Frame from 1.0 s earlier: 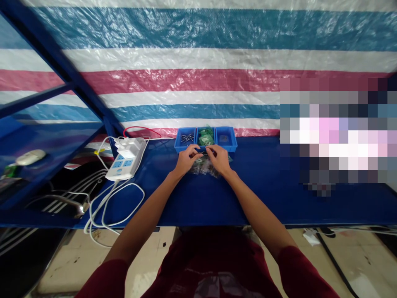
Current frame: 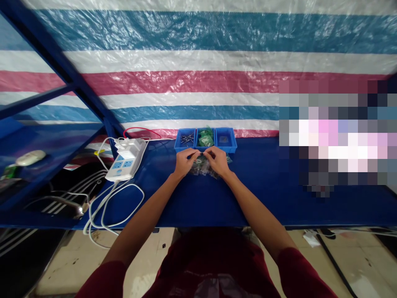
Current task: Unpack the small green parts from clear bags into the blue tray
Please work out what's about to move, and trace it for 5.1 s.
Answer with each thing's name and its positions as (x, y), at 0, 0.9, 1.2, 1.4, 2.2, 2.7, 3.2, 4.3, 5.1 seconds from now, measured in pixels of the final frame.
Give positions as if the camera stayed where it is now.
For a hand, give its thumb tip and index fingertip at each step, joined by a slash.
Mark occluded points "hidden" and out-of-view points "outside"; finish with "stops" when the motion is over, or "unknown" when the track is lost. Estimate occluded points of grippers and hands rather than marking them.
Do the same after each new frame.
left hand: (200, 152)/(201, 155) (200, 152)/(202, 150) (200, 152)/(203, 148) (200, 152)/(201, 148) (194, 149)/(197, 149) (198, 159)/(198, 157) (187, 159)/(194, 159) (203, 150)/(203, 152) (201, 149)/(200, 150)
right hand: (204, 151)/(204, 156) (210, 147)/(206, 153) (207, 149)/(204, 152) (203, 152)/(202, 156) (202, 160)/(204, 158) (205, 158)/(204, 158) (205, 156)/(205, 157) (207, 150)/(205, 151) (208, 148)/(206, 153)

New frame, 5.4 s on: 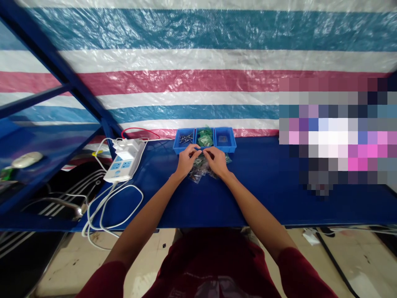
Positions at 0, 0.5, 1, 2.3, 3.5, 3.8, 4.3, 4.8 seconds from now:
left hand: (201, 151)/(200, 149) (201, 151)/(199, 153) (201, 151)/(200, 149) (190, 164)/(188, 155) (200, 182)/(199, 159) (202, 176)/(202, 156) (202, 170)/(202, 155) (193, 168)/(191, 162)
right hand: (204, 151)/(202, 153) (205, 150)/(202, 154) (204, 150)/(202, 154) (207, 152)/(205, 153) (204, 175)/(208, 156) (202, 173)/(208, 156) (205, 167)/(208, 155) (215, 167)/(216, 165)

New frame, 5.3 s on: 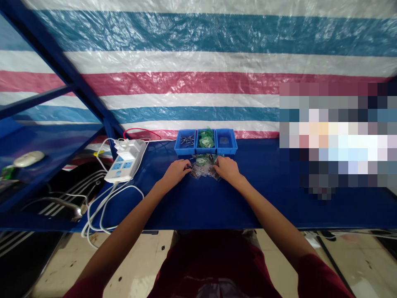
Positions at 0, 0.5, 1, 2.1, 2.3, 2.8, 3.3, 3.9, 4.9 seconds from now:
left hand: (190, 170)/(190, 169) (197, 152)/(198, 154) (201, 151)/(201, 152) (201, 151)/(200, 152) (199, 149)/(198, 151) (201, 152)/(200, 150) (202, 154)/(201, 154) (200, 153)/(200, 156) (201, 153)/(200, 152)
right hand: (215, 166)/(217, 164) (216, 158)/(216, 157) (206, 153)/(206, 154) (205, 153)/(205, 157) (207, 151)/(207, 157) (210, 149)/(208, 156) (206, 152)/(204, 155) stops

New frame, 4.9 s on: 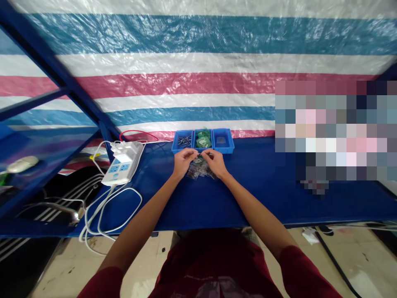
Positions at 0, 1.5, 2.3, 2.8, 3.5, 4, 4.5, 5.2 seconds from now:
left hand: (198, 154)/(197, 153) (199, 153)/(197, 151) (192, 148)/(191, 150) (195, 151)/(198, 149) (199, 153)/(198, 153) (189, 143)/(190, 142) (200, 164)/(199, 163) (198, 153)/(197, 151)

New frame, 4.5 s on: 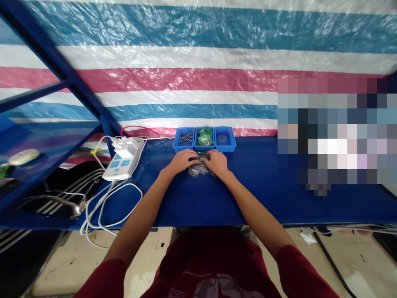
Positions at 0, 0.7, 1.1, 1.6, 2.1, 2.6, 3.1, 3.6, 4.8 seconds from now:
clear bag of green parts: (202, 156) (201, 152) (201, 152) (202, 149) (201, 149) (201, 150) (202, 138) stops
left hand: (201, 162)/(200, 161) (199, 150)/(198, 148) (200, 150)/(198, 147) (198, 147)/(197, 147) (199, 149)/(197, 150) (197, 150)/(199, 152) (198, 139)/(198, 137) (201, 143)/(202, 143) (203, 172)/(204, 155)
right hand: (202, 158)/(206, 158) (206, 150)/(206, 152) (204, 150)/(204, 154) (207, 150)/(203, 146) (210, 151)/(203, 145) (207, 150)/(206, 153) (214, 145)/(211, 149) (213, 145)/(209, 150) (205, 173)/(208, 155)

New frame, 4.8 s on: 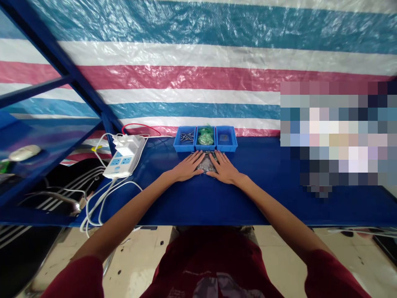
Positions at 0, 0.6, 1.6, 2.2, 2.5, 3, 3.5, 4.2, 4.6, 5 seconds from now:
left hand: (204, 171)/(205, 155) (204, 169)/(205, 155) (203, 155)/(206, 146) (205, 149)/(202, 149) (204, 152)/(202, 153) (206, 152)/(203, 152) (202, 147)/(203, 153) (202, 147)/(204, 149) (206, 150)/(202, 147) (200, 146)/(203, 151)
right hand: (206, 173)/(209, 155) (212, 163)/(212, 152) (215, 152)/(214, 151) (207, 148)/(206, 145) (206, 152)/(205, 151) (207, 151)/(208, 155) (208, 152)/(206, 151) (209, 151)/(205, 150) (212, 150)/(206, 147) (209, 151)/(206, 150)

